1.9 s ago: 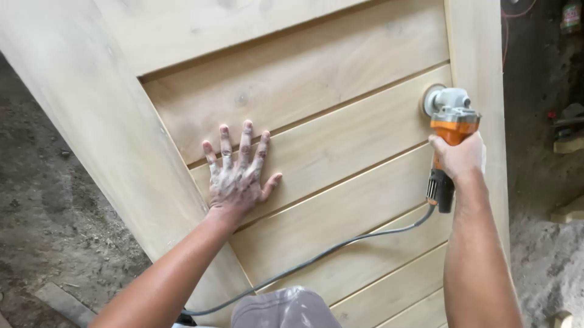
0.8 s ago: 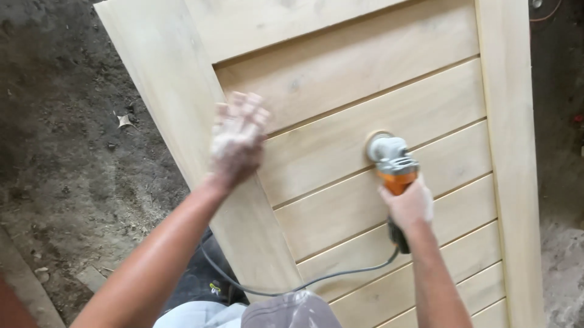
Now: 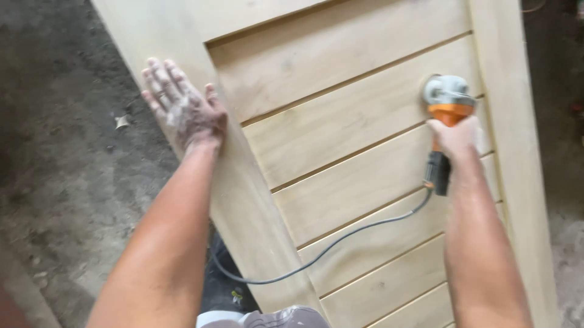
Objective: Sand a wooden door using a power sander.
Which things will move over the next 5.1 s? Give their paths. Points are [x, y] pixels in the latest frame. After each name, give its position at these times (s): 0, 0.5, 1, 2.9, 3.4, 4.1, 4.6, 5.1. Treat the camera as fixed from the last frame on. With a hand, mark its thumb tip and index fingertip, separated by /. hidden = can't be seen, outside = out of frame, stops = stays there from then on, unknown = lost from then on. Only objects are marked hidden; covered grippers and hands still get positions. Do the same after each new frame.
orange and gray corded power sander: [449, 117] [340, 182] [301, 216] [323, 263] [349, 270] [429, 194] [493, 165] [517, 150]
left hand: [206, 83]/[161, 61] [199, 77]/[155, 51] [195, 72]/[155, 52] unknown
right hand: [425, 126]/[445, 122] [323, 192]/[354, 178] [287, 226]/[312, 210] [309, 271]/[332, 255] [334, 280]/[353, 259] [412, 202]/[437, 189] [473, 171]/[492, 166] [497, 153]/[516, 151]

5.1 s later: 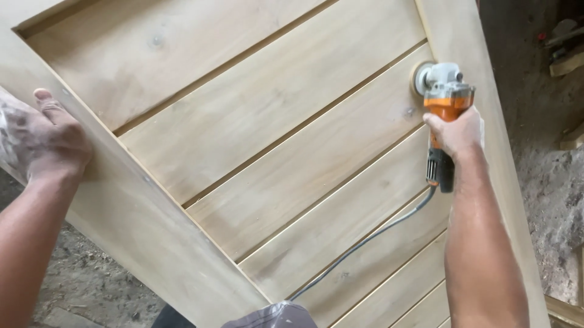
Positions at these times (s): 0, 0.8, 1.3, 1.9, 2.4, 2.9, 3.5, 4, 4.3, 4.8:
orange and gray corded power sander: [446, 111] [365, 125] [245, 226] [228, 249] [229, 266] [239, 245] [365, 130] [413, 112] [403, 96] [429, 93]
left hand: [43, 92]/[12, 107] outside outside outside outside outside outside [25, 65]/outside [16, 54]/outside [43, 61]/outside
right hand: [425, 119]/[446, 110] [347, 139]/[370, 120] [232, 243]/[255, 214] [220, 265]/[236, 236] [226, 279]/[241, 249] [236, 259]/[248, 227] [347, 144]/[370, 123] [396, 119]/[418, 108] [383, 111]/[406, 100] [406, 105]/[425, 98]

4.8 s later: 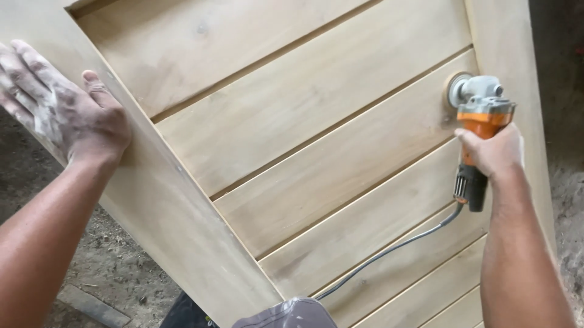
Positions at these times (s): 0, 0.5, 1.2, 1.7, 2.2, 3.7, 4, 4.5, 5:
orange and gray corded power sander: [483, 124] [354, 191] [321, 202] [239, 254] [261, 287] [345, 278] [387, 240] [441, 194] [501, 143]
left hand: [85, 70]/[3, 47] [56, 54]/outside [112, 119]/[28, 86] [113, 160]/[42, 126] [113, 156]/[45, 123] [115, 150]/[49, 120] [111, 149]/[45, 121] [110, 138]/[48, 116] [124, 138]/[59, 107]
right hand: [455, 134]/[477, 128] [335, 206]/[365, 178] [300, 225]/[332, 199] [227, 273]/[255, 242] [245, 306]/[273, 283] [328, 293]/[350, 266] [369, 252]/[393, 224] [420, 206]/[446, 187] [476, 154]/[495, 144]

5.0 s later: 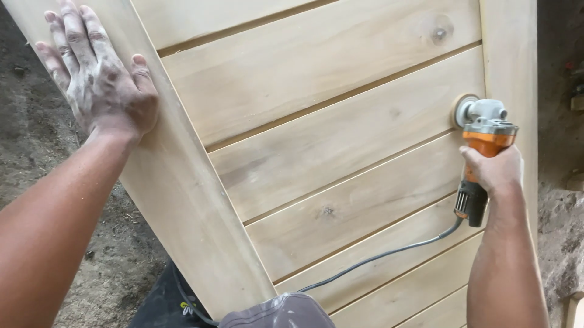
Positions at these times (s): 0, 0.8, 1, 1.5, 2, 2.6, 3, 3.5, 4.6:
orange and gray corded power sander: [486, 144] [445, 122] [374, 155] [260, 209] [298, 200] [364, 201] [449, 145] [473, 114] [333, 220]
left hand: [136, 59]/[74, 9] [133, 60]/[66, 8] [125, 64]/[57, 11] [117, 69]/[47, 16] [122, 67]/[55, 20] [111, 59]/[55, 26] [118, 61]/[52, 19] [127, 63]/[61, 15] [87, 39]/[85, 41]
right hand: [464, 151]/[481, 145] [418, 134]/[437, 125] [351, 170]/[380, 150] [250, 228]/[273, 203] [279, 218]/[307, 197] [341, 213]/[369, 185] [423, 158]/[446, 145] [448, 126]/[464, 118] [304, 230]/[336, 216]

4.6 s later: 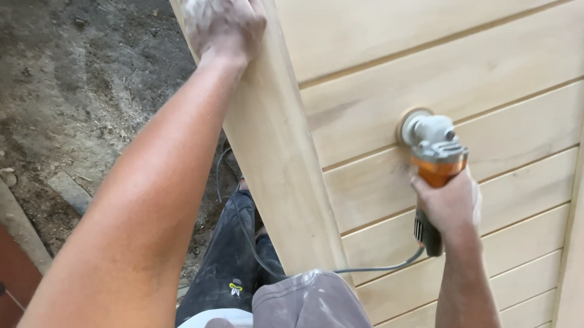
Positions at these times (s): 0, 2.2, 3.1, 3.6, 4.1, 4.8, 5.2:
orange and gray corded power sander: [439, 169] [410, 178] [459, 102] [430, 135] [560, 138] [577, 114] [506, 132]
right hand: [410, 177]/[438, 167] [385, 186]/[417, 173] [431, 118]/[462, 102] [416, 152]/[441, 127] [529, 144]/[558, 140] [543, 124]/[575, 118] [492, 150]/[514, 128]

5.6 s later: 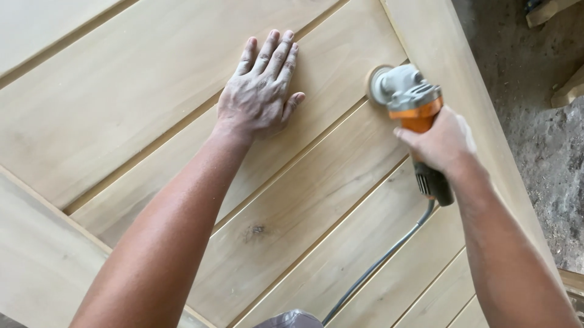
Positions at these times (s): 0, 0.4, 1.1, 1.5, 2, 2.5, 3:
orange and gray corded power sander: [417, 115] [437, 121] [396, 207] [371, 243] [437, 138] [316, 247] [356, 206]
left hand: [302, 92]/[290, 42] [301, 93]/[289, 45] [303, 108]/[290, 50] [302, 107]/[293, 51] [304, 103]/[301, 57] unknown
right hand: [397, 139]/[420, 120] [417, 141]/[438, 130] [380, 226]/[400, 200] [363, 262]/[371, 226] [413, 161]/[435, 149] [315, 266]/[324, 228] [341, 237]/[369, 209]

